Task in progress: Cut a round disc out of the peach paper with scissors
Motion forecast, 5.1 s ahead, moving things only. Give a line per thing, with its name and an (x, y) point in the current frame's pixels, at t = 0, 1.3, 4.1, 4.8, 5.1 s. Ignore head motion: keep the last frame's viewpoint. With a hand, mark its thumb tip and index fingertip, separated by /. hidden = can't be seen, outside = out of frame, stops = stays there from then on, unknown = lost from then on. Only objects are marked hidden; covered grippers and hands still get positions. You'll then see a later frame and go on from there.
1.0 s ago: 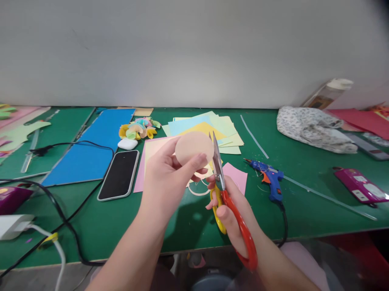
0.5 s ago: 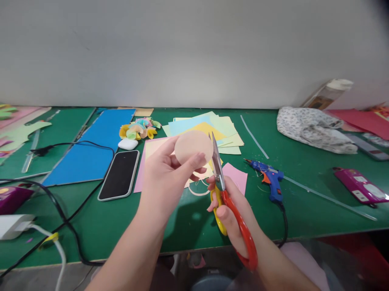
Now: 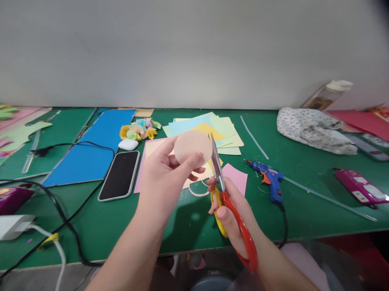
peach paper disc: (193, 149) (190, 148) (222, 172) (200, 160) (201, 162)
left hand: (207, 151)/(196, 141) (204, 149)/(192, 138) (232, 170)/(216, 148) (208, 159)/(189, 126) (208, 160)/(193, 128)

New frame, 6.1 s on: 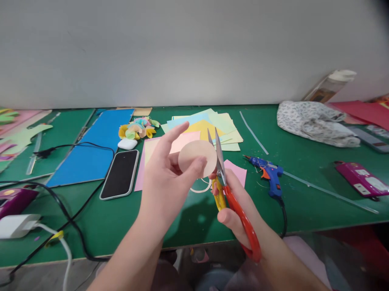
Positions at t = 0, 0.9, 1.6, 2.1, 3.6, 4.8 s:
peach paper disc: (198, 158) (195, 156) (194, 155) (191, 154) (185, 150) (180, 149)
left hand: (205, 157)/(188, 126) (203, 154)/(184, 124) (200, 155)/(182, 124) (198, 156)/(179, 123) (193, 150)/(172, 121) (189, 145)/(166, 119)
right hand: (218, 216)/(205, 172) (217, 211)/(204, 174) (218, 209)/(204, 174) (217, 208)/(203, 176) (214, 209)/(200, 181) (213, 210)/(200, 184)

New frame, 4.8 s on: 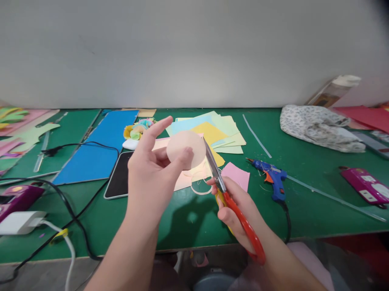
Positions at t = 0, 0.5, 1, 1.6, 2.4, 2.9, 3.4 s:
peach paper disc: (186, 150) (185, 150) (183, 149) (181, 147) (204, 164) (221, 179) (218, 167)
red and yellow handled scissors: (225, 196) (224, 196) (224, 197) (223, 197) (236, 190) (248, 184) (259, 178)
left hand: (195, 147)/(173, 121) (192, 150)/(171, 119) (189, 149)/(167, 118) (187, 150)/(165, 118) (209, 162)/(204, 143) (225, 172)/(221, 154) (229, 168)/(218, 149)
right hand: (219, 212)/(204, 186) (219, 211)/(204, 187) (217, 214)/(204, 188) (216, 214)/(203, 188) (224, 191)/(216, 171) unknown

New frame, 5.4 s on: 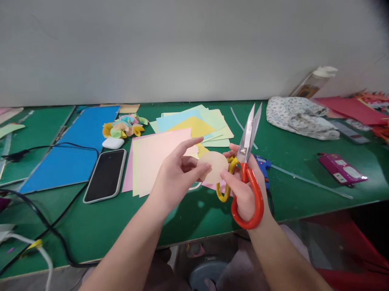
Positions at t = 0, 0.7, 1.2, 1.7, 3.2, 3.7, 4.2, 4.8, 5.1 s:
peach paper disc: (213, 167) (212, 169) (189, 153) (185, 151) (182, 150) (181, 150) (178, 149) (174, 148) (171, 147)
red and yellow handled scissors: (243, 167) (231, 175) (220, 182) (212, 188) (212, 190) (211, 190) stops
left hand: (213, 165)/(204, 141) (219, 165)/(208, 144) (196, 151)/(176, 126) (189, 146)/(176, 129) (188, 145)/(173, 128) (189, 147)/(171, 127) (183, 144)/(166, 125) (180, 140)/(161, 123) (176, 139)/(158, 123)

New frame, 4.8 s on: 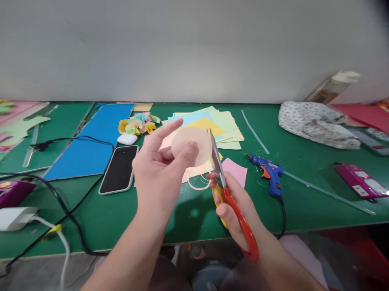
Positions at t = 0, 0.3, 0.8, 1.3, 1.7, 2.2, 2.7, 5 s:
peach paper disc: (191, 146) (189, 145) (184, 145) (182, 143) (185, 146) (197, 152) (195, 151) (192, 148)
left hand: (198, 140)/(181, 122) (195, 138)/(178, 122) (190, 134)/(173, 119) (185, 132)/(170, 117) (196, 141)/(175, 118) (208, 148)/(191, 124) (205, 147)/(189, 123) (200, 145)/(185, 121)
right hand: (215, 205)/(203, 179) (214, 206)/(202, 180) (213, 211)/(203, 184) (210, 211)/(201, 185) (222, 240)/(200, 180) (231, 238)/(203, 172) (227, 226)/(203, 176) (214, 230)/(202, 175)

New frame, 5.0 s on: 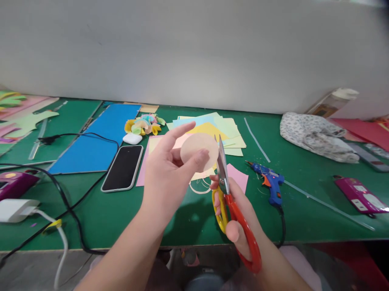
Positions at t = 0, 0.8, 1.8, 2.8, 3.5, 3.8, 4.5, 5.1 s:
left hand: (208, 149)/(194, 126) (209, 149)/(195, 126) (203, 144)/(184, 122) (206, 151)/(194, 123) (204, 147)/(189, 122) (203, 144)/(188, 121) (203, 150)/(191, 123) (204, 151)/(191, 123)
right hand: (217, 232)/(205, 178) (228, 222)/(207, 182) (222, 224)/(208, 188) (231, 217)/(205, 183) (230, 226)/(207, 187) (227, 227)/(204, 187) (230, 215)/(205, 183) (230, 224)/(207, 183)

